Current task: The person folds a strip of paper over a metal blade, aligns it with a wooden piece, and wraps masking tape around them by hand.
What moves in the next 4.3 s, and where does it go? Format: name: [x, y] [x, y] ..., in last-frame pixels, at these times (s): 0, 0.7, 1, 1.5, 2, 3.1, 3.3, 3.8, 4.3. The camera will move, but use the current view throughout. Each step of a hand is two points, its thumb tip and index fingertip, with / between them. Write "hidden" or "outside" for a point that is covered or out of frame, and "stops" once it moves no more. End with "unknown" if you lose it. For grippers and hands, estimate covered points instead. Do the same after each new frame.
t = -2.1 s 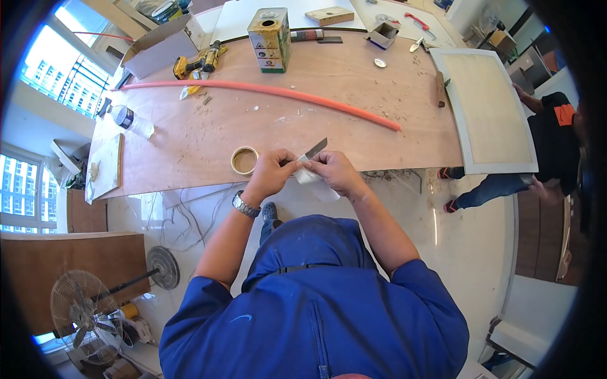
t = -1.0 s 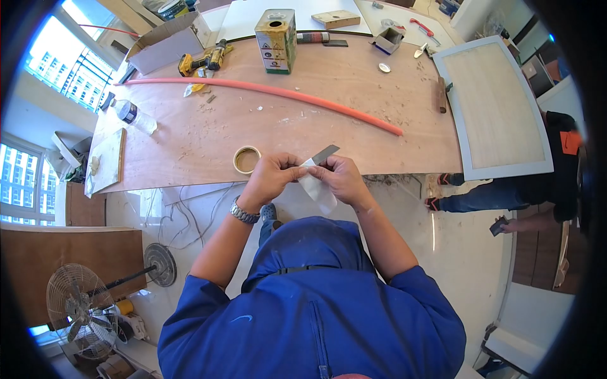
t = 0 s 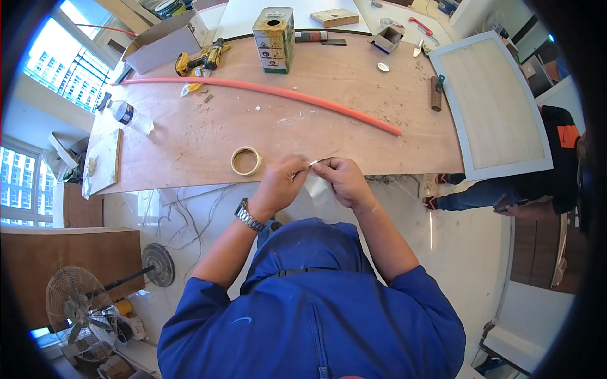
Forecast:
metal blade with white tape strip: [314, 163] [315, 159] [310, 154] [305, 153] [308, 155] [311, 160] [311, 163] [319, 154] [330, 151]
left hand: [306, 171]/[307, 166] [306, 166]/[305, 168] [301, 161]/[300, 164] [296, 161]/[293, 161] [299, 164]/[299, 163] [308, 173]/[308, 169] [308, 175]/[307, 171] [309, 165]/[310, 161] [319, 167]/[324, 155]
right hand: [315, 163]/[312, 167] [313, 171]/[313, 176] [314, 174]/[317, 178] [314, 175]/[313, 182] [315, 172]/[310, 176] [326, 178]/[324, 182] [326, 181]/[323, 185] [323, 171]/[322, 175] [331, 163]/[325, 166]

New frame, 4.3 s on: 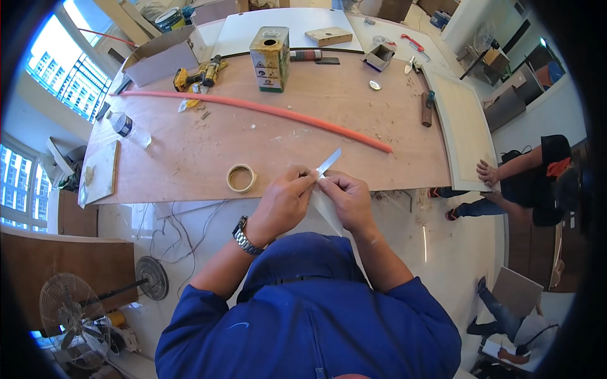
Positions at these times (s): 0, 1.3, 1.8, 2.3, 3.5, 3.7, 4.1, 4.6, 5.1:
left hand: [311, 185]/[316, 173] [313, 186]/[315, 186] [313, 185]/[314, 183] [311, 181]/[311, 182] [308, 183]/[308, 183] [312, 186]/[312, 183] stops
right hand: [322, 181]/[317, 183] [330, 168]/[327, 179] [330, 169]/[327, 176] [326, 170]/[323, 177] [323, 178]/[322, 181] [324, 177]/[323, 181] [322, 180]/[320, 183] stops

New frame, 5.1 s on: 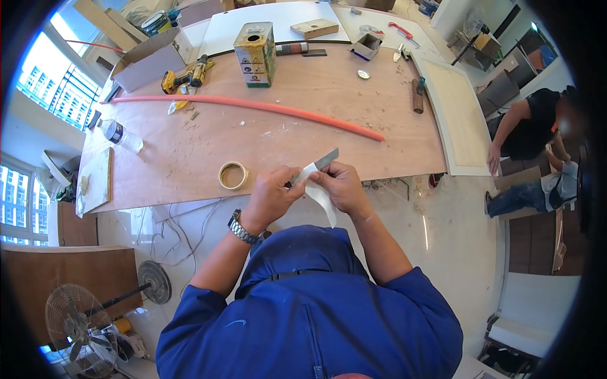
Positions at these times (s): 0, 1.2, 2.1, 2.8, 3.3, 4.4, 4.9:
metal blade with white tape strip: [316, 166] [318, 164] [320, 168] [319, 172] [326, 179] [258, 186] [259, 179]
left hand: [304, 183]/[300, 172] [304, 178]/[304, 175] [308, 180]/[308, 178] [309, 180]/[305, 181] [315, 185]/[315, 187] [246, 188]/[250, 191] [245, 189]/[248, 180]
right hand: [312, 174]/[310, 175] [312, 171]/[314, 175] [316, 177]/[317, 179] [319, 182]/[320, 186] [319, 187]/[323, 190] [249, 197]/[252, 196] [251, 187]/[252, 191]

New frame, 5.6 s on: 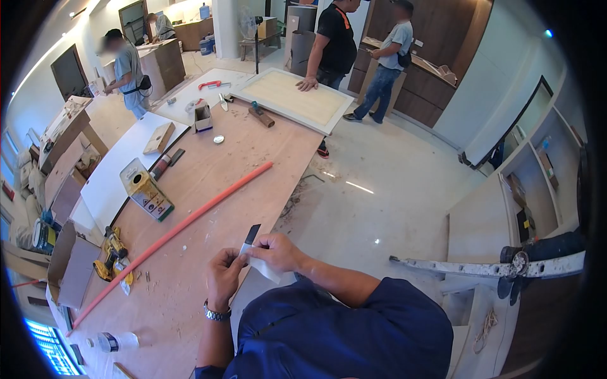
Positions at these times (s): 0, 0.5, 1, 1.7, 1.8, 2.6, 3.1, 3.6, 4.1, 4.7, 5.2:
left hand: [243, 256]/[243, 255] [248, 254]/[246, 255] [248, 254]/[246, 251] [249, 253]/[250, 247] [250, 252]/[249, 247] [246, 248]/[247, 249] [238, 250]/[240, 251] [240, 251]/[248, 248] [242, 244]/[244, 241] [243, 245]/[247, 242] [243, 258]/[245, 247]
right hand: [249, 252]/[251, 254] [251, 248]/[255, 251] [249, 247]/[250, 248] [253, 250]/[249, 247] [254, 247]/[252, 248] [252, 243]/[255, 248] [256, 248]/[247, 243] [251, 245]/[253, 249] [252, 239]/[250, 240] stops

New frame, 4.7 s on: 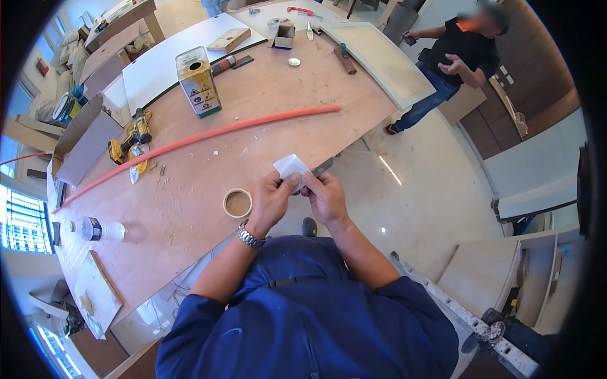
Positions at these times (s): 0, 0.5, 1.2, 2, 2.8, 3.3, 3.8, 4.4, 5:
metal blade with white tape strip: [310, 173] [307, 169] [297, 174] [294, 171] [291, 167] [288, 168] [288, 170] [295, 175] [293, 178]
left hand: [296, 176]/[300, 174] [290, 190]/[299, 179] [289, 191]/[285, 179] [287, 188]/[285, 178] [287, 184]/[286, 174] [280, 179]/[282, 178] [279, 184]/[277, 182] [285, 188]/[282, 182] [288, 189]/[289, 185]
right hand: [309, 174]/[302, 172] [312, 171]/[302, 172] [296, 180]/[294, 183] [294, 178]/[291, 179] [292, 175]/[289, 176] [287, 174]/[288, 177] [284, 175]/[287, 177] [293, 182]/[293, 186] [294, 187]/[290, 185]

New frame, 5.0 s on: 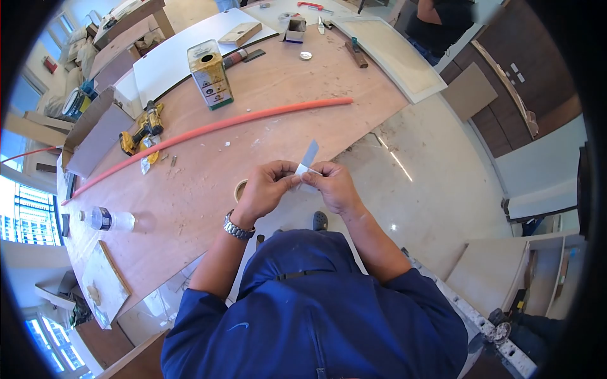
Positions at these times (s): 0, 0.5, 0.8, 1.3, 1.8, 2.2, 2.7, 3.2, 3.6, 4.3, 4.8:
metal blade with white tape strip: [304, 166] [294, 170] [290, 171] [296, 168] [299, 164] [287, 162] [288, 159] [285, 159] [288, 162] [283, 165] [273, 164]
left hand: [299, 176]/[300, 173] [291, 185]/[292, 181] [286, 187]/[285, 184] [288, 182]/[288, 178] [292, 178]/[292, 173] [285, 173]/[286, 170] [286, 173]/[285, 168] [281, 171]/[282, 166] [285, 176]/[286, 173] [284, 169]/[282, 175] [272, 167]/[275, 170]
right hand: [305, 175]/[302, 173] [294, 180]/[296, 182] [289, 180]/[294, 184] [291, 175]/[294, 180] [296, 172]/[294, 175] [288, 168]/[288, 170] [288, 166]/[291, 169] [294, 170]/[288, 165] [292, 171]/[290, 170] [286, 173]/[287, 170] [282, 169]/[275, 169]

